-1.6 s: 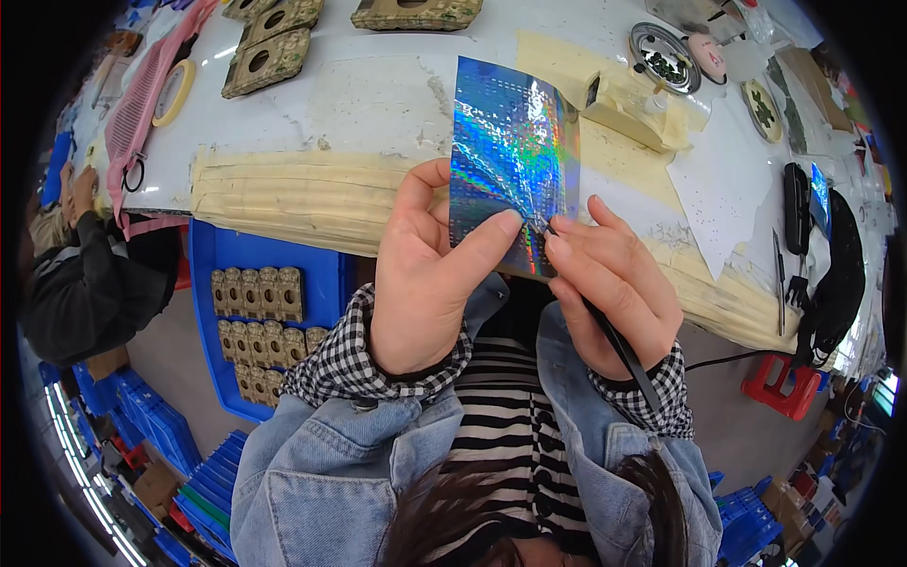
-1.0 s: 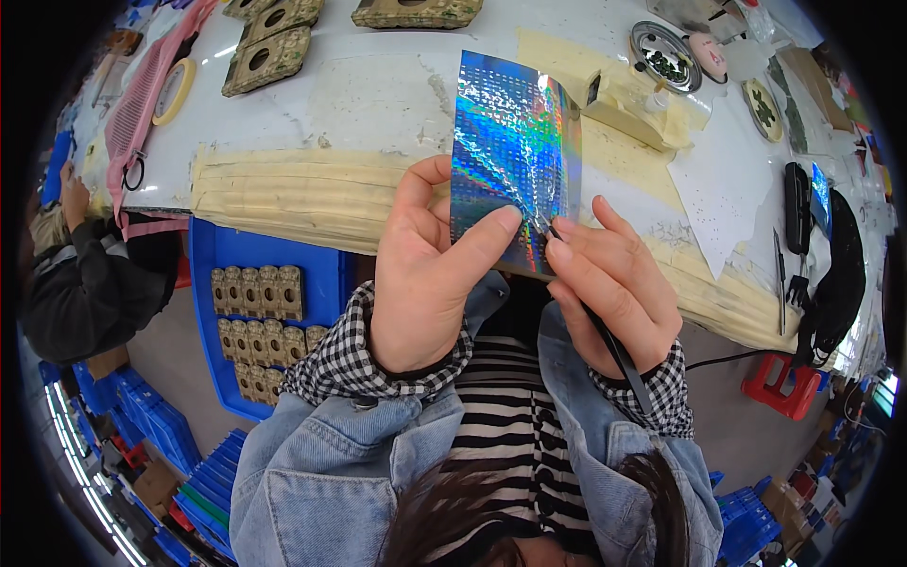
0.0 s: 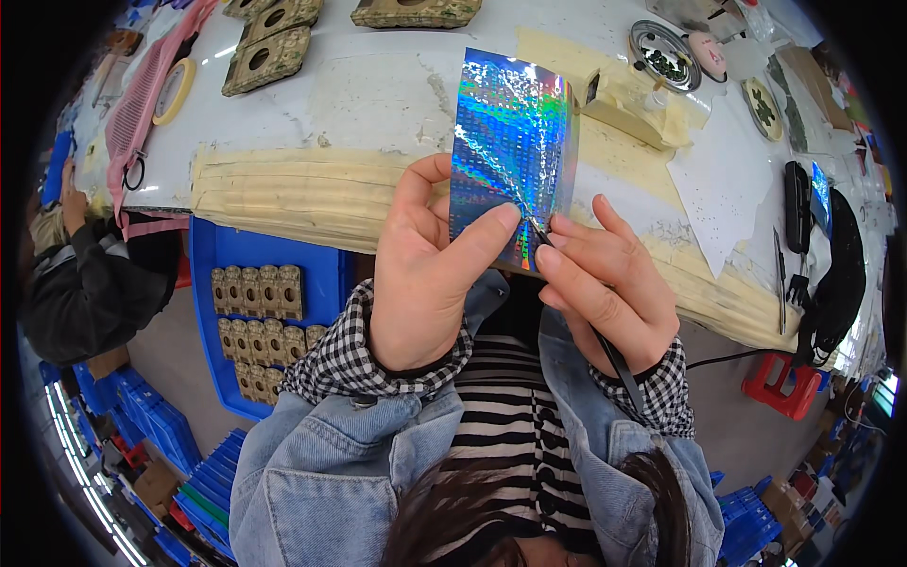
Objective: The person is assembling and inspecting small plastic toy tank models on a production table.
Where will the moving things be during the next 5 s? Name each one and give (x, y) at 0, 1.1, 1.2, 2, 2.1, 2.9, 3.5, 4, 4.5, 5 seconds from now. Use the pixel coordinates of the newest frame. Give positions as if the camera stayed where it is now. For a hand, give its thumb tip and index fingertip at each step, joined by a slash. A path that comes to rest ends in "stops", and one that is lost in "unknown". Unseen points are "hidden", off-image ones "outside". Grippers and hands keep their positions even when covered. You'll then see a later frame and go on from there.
blue holographic sticker sheet: (513, 160) (511, 162) (511, 163) (512, 164) (513, 164) (520, 171) (521, 171) (522, 172) (525, 171) (544, 178)
black tweezers: (592, 320) (599, 316) (600, 316) hidden hidden (704, 305) (746, 295) (740, 297) (751, 298) (740, 329)

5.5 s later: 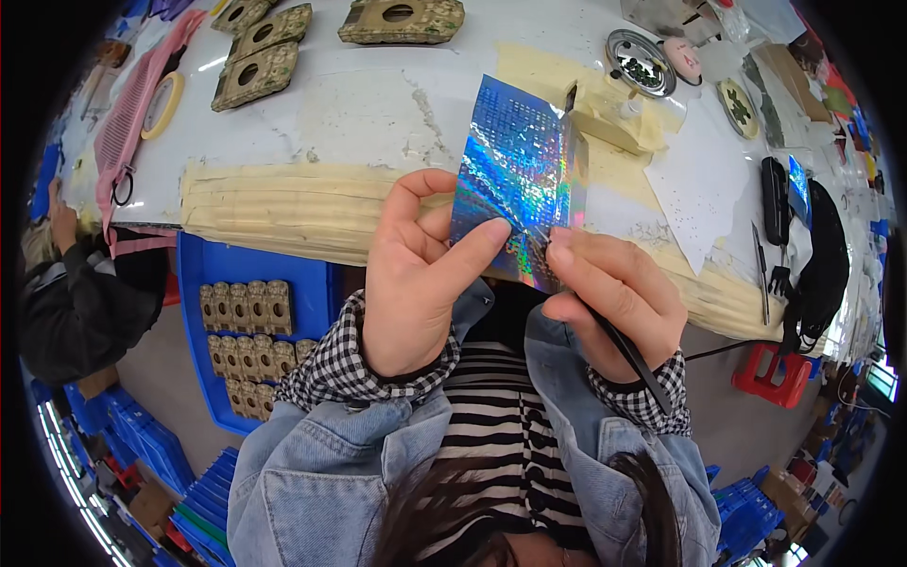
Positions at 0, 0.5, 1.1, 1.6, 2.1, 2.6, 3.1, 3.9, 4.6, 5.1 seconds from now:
black tweezers: (609, 325) (607, 315) (597, 323) (574, 330) (573, 329) (573, 329) (589, 330) (712, 305) (722, 298) (738, 299)
left hand: (497, 229)/(464, 179) (501, 228)/(466, 181) (502, 229)/(464, 184) (502, 229)/(463, 185) (503, 231)/(462, 187) (502, 231)/(464, 186) (500, 232)/(463, 187) (480, 227)/(452, 181) stops
right hand: (543, 312)/(553, 253) (538, 301)/(549, 244) (535, 296)/(543, 251) (523, 299)/(534, 262) (519, 303)/(528, 266) (520, 306)/(528, 266) (528, 310)/(538, 262) (681, 265)/(702, 240) (697, 259)/(700, 246) (718, 262)/(716, 242)

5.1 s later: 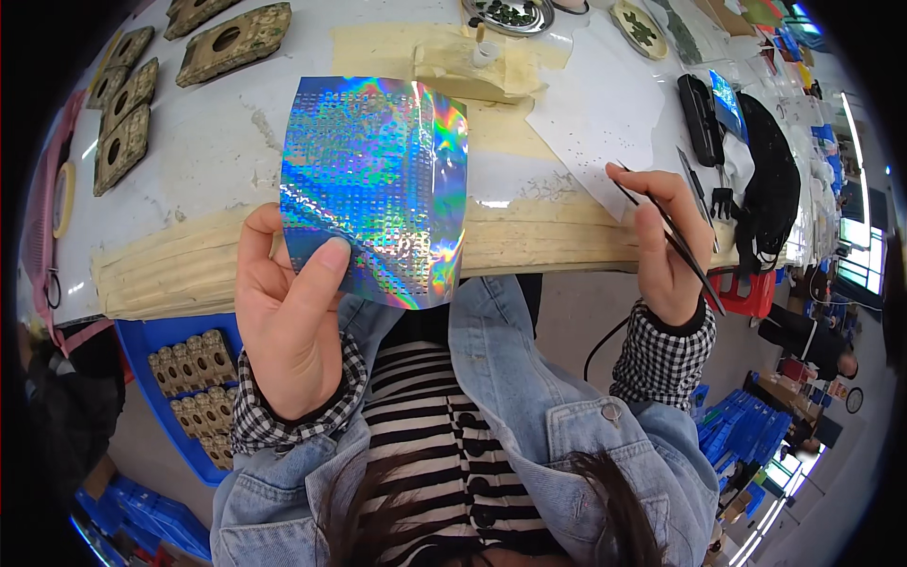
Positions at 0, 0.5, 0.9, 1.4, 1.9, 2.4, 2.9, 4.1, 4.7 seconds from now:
blue holographic sticker sheet: (373, 189) (375, 181) (366, 189) (355, 186) (357, 174) (365, 176) (360, 179) hidden (374, 187)
black tweezers: (672, 238) (534, 340) (492, 322) (488, 315) (487, 318) (489, 318) (480, 325) (469, 328) (541, 315)
left hand: (331, 244)/(299, 204) (349, 241)/(312, 197) (361, 240)/(321, 208) (355, 240)/(325, 209) (351, 236)/(311, 209) stops
right hand: (638, 202)/(632, 179) (444, 331)/(451, 257) (424, 301)/(401, 260) (425, 286)/(400, 250) (423, 284)/(400, 259) (425, 280)/(397, 256) (420, 292)/(396, 269) (415, 307)/(391, 280) (478, 282)/(474, 246)

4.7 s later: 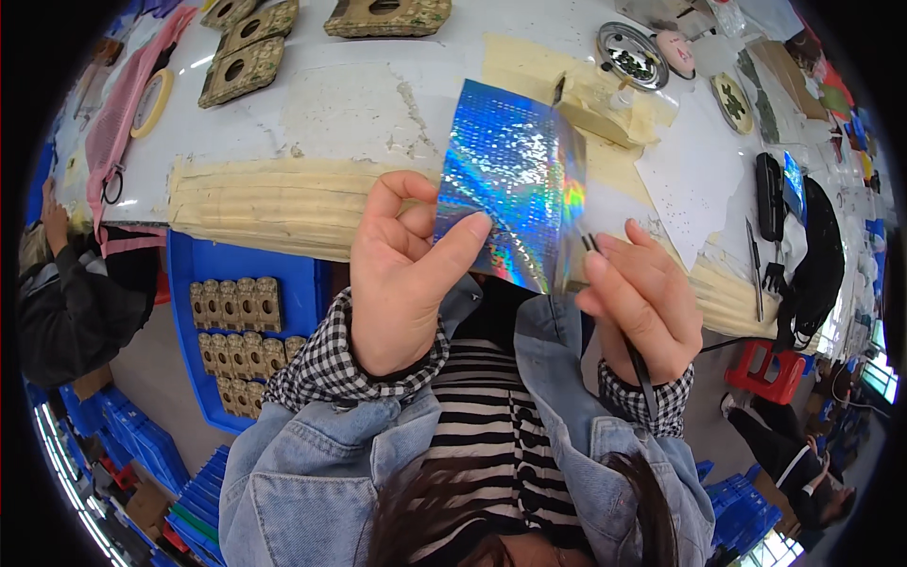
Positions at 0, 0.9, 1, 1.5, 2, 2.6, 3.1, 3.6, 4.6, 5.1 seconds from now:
blue holographic sticker sheet: (510, 184) (506, 192) (507, 191) (506, 192) (504, 191) (505, 177) (497, 173) stops
black tweezers: (625, 329) (728, 290) (728, 289) (716, 297) (742, 299) (594, 325) (587, 324) (580, 323) (565, 324) (564, 323)
left hand: (478, 223)/(440, 185) (452, 216)/(435, 176) (448, 216)/(434, 176) (449, 218)/(430, 177) (449, 220)/(431, 179) (486, 230)/(442, 179) stops
right hand: (575, 291)/(588, 257) (702, 260)/(701, 240) (702, 260)/(701, 239) (696, 264)/(695, 251) (717, 265)/(719, 240) (527, 315)/(540, 249) unknown

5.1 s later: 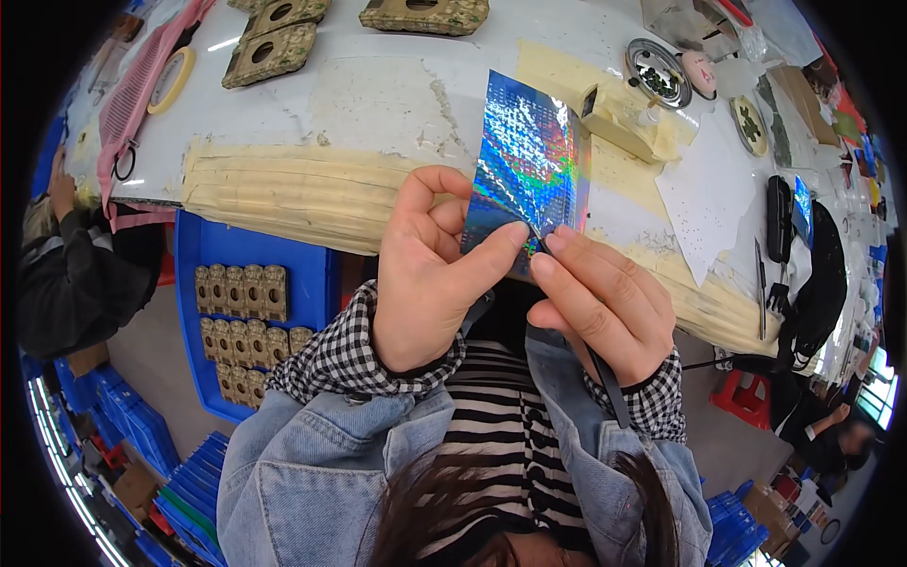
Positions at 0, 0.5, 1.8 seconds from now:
black tweezers: (584, 329) (677, 319) (736, 312)
right hand: (532, 305)/(543, 261) (631, 287)/(657, 249) (703, 283)/(720, 254)

